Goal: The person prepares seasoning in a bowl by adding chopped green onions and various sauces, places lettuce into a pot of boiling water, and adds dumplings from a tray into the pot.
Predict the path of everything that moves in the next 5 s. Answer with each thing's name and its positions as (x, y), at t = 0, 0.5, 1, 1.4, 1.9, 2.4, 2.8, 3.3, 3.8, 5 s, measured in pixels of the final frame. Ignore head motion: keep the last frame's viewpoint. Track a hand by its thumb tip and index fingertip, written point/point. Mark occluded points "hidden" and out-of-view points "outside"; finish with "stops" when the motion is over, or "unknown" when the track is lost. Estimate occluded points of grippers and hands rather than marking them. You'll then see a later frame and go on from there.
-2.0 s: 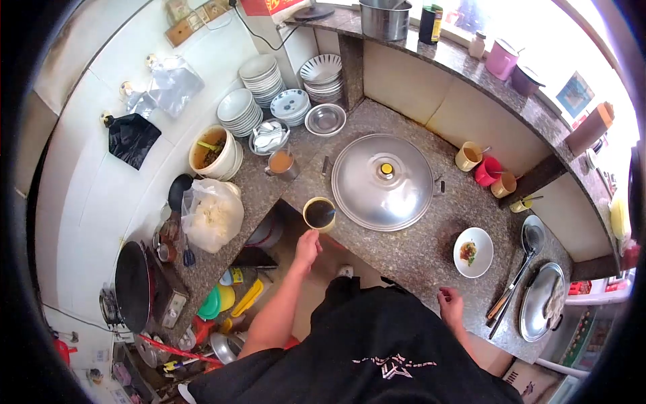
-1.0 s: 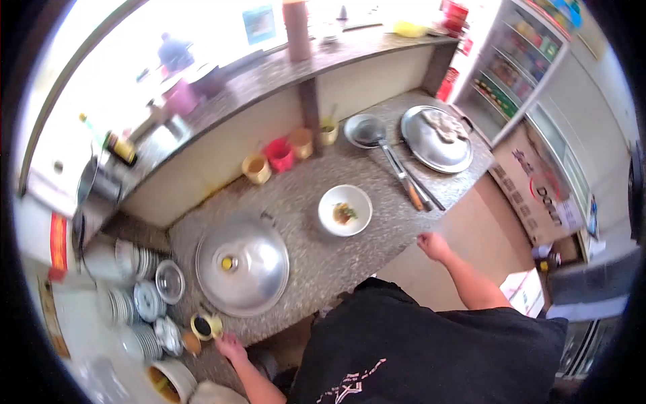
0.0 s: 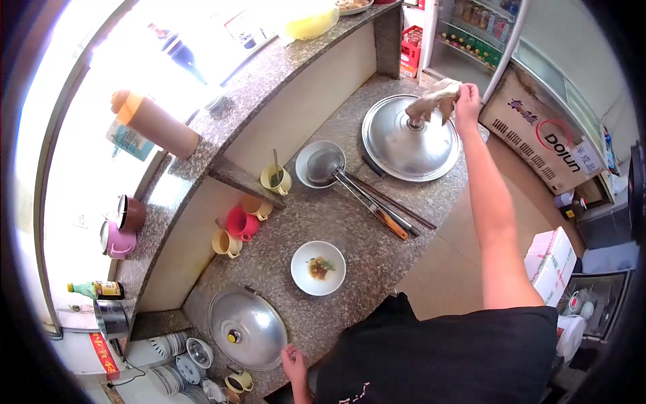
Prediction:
beige cloth: (434, 102) (339, 313) (301, 339) (252, 308) (293, 312) (277, 297) (297, 334) (364, 324) (422, 170) (415, 142)
left hand: (298, 352)/(292, 346) (314, 353)/(307, 328) (269, 361)/(266, 351) (229, 345)/(224, 339) (229, 343)/(225, 338) (229, 345)/(225, 339) (250, 353)/(235, 342) (347, 354)/(347, 334) (407, 189)/(395, 175) outside
right hand: (462, 87)/(459, 88) (308, 312)/(310, 307) (279, 348)/(278, 337) (219, 309)/(219, 302) (253, 314)/(256, 310) (240, 313)/(239, 308) (284, 354)/(278, 353) (370, 350)/(348, 338) (469, 142)/(468, 116) unknown

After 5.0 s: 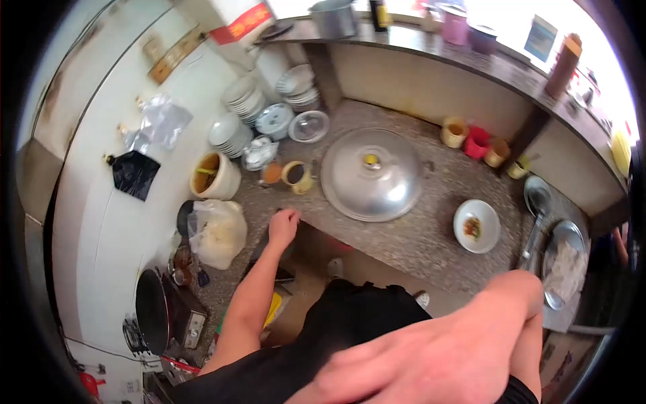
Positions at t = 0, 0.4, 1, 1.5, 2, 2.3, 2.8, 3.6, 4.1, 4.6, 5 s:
small clear plastic bag: hidden hidden (138, 140) (187, 164) (267, 218) (283, 222) (288, 202) (270, 211) (257, 202) (244, 176) (236, 181)
left hand: (298, 214)/(297, 215) (164, 144)/(163, 146) (144, 141)/(145, 149) (199, 173)/(196, 180) (266, 207)/(274, 210) (283, 209)/(294, 212) (282, 205)/(283, 205) (273, 210)/(275, 208) (253, 184)/(251, 193) (248, 166)/(254, 155) (244, 169)/(250, 168)
right hand: outside (154, 227)/(138, 204) (353, 293)/(357, 287) (268, 219)/(275, 202) (268, 204)/(269, 203) (277, 205)/(273, 199) (296, 202)/(308, 193) (266, 217)/(273, 212) (266, 213)/(266, 210) (229, 213)/(232, 207) (236, 191)/(233, 182)

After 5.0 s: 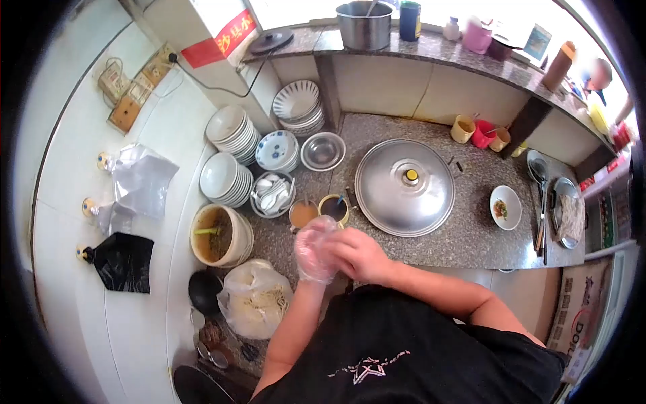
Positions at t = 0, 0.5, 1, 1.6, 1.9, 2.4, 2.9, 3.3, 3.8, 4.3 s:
small clear plastic bag: (316, 249) (337, 258) (318, 248) (315, 239) (316, 238) (315, 234) (298, 242) stops
left hand: (311, 229)/(321, 226) (334, 237)/(342, 229) (311, 233)/(316, 228) (310, 221)/(313, 221) (312, 220)/(314, 219) (318, 219)/(315, 216) (293, 226)/(295, 224) (294, 226)/(295, 225) (299, 227)/(296, 224) (290, 226)/(292, 223)
right hand: (331, 264)/(325, 255) (343, 252)/(340, 248) (336, 195)/(339, 192) (350, 199)/(349, 200) (353, 198)/(351, 201) (349, 193)/(346, 190) (299, 199)/(301, 196) (322, 188)/(321, 192) (320, 196)/(318, 195) (317, 203)/(313, 201)

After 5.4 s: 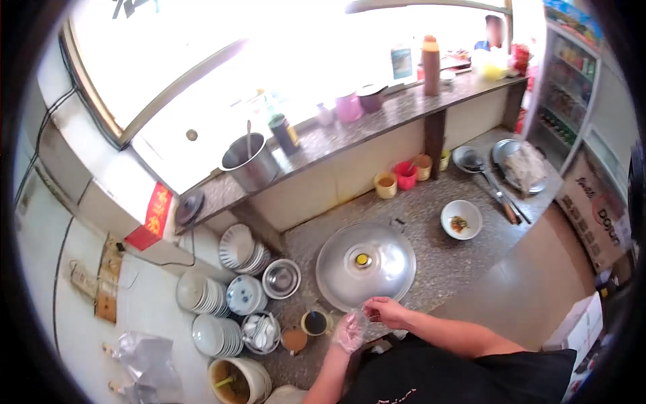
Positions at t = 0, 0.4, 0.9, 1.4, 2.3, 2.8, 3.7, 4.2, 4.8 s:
small clear plastic bag: (352, 328) (398, 330) (491, 312) (518, 286) (556, 268) (546, 234) (538, 185) (546, 163) (520, 60)
left hand: (352, 314)/(358, 311) (400, 312)/(404, 315) (470, 303)/(471, 307) (494, 275)/(497, 280) (554, 264)/(554, 262) (544, 236)/(546, 228) (532, 181)/(533, 180) (543, 157)/(543, 156) (521, 188)/(516, 186)
right hand: (366, 306)/(362, 309) (405, 338)/(406, 331) (516, 301)/(515, 294) (545, 278)/(546, 275) (556, 267)/(557, 269) (551, 233)/(552, 229) (536, 180)/(537, 180) (555, 174)/(553, 177) (523, 64)/(521, 61)

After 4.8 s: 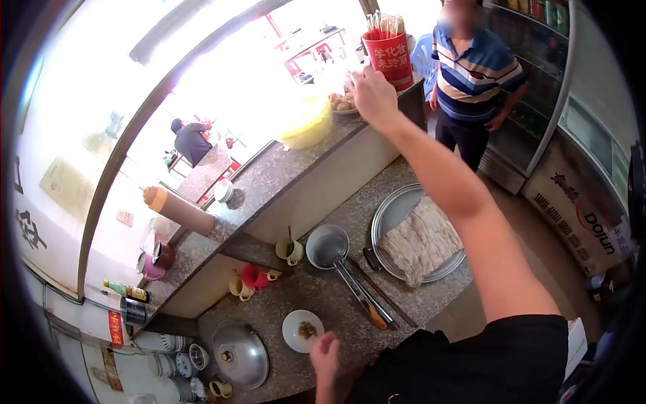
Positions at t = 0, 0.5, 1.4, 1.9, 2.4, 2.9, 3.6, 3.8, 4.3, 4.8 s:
bunch of lettuce leaves: hidden hidden hidden hidden hidden hidden hidden hidden (397, 374) (354, 348)
left hand: (336, 341)/(332, 334) (332, 372)/(329, 366) (304, 362)/(294, 356) (305, 362)/(296, 356) (302, 363)/(293, 357) (301, 364)/(292, 357) (302, 365)/(291, 357) (302, 365)/(292, 358) (301, 369)/(290, 363) (346, 350)/(350, 340)
right hand: (359, 90)/(356, 82) (354, 138)/(358, 113) (382, 376)/(382, 372) (374, 352)/(373, 347) (373, 330)/(372, 325) (381, 330)/(382, 326) (374, 333)/(371, 331) (376, 340)/(373, 338) (399, 367)/(398, 363) (351, 343)/(359, 330)

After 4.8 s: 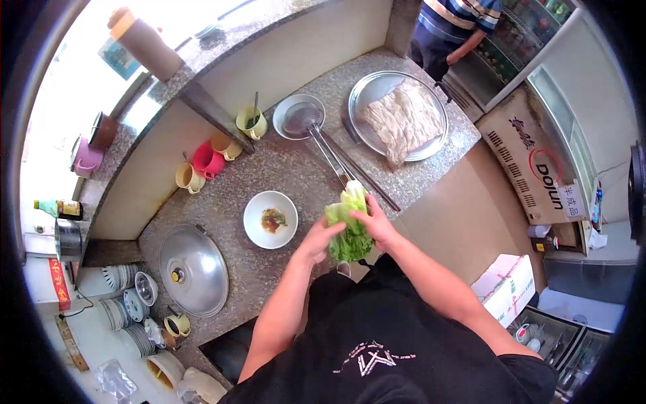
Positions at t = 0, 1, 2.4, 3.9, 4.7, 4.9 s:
beige cloth: (403, 119) (403, 119) (410, 118) (313, 179) (404, 121) (399, 122)
smaller steel pot lid: (398, 116) (398, 116) (411, 110) (318, 157) (409, 109) (405, 107)
bunch of lettuce leaves: (349, 224) (337, 210) (452, 181) (418, 108) stops
long dark chopsticks: (364, 175) (364, 175) (364, 175) (377, 184) (390, 185) (418, 185)
left hand: (345, 224)/(344, 214) (327, 219)/(328, 205) (418, 119)/(414, 103) (317, 156)/(315, 140) (422, 98)/(424, 88) (417, 96)/(418, 87)
right hand: (351, 213)/(356, 199) (349, 195)/(343, 184) (454, 165)/(446, 167) (408, 192)/(410, 182) (428, 201)/(431, 195) (452, 190)/(454, 189)

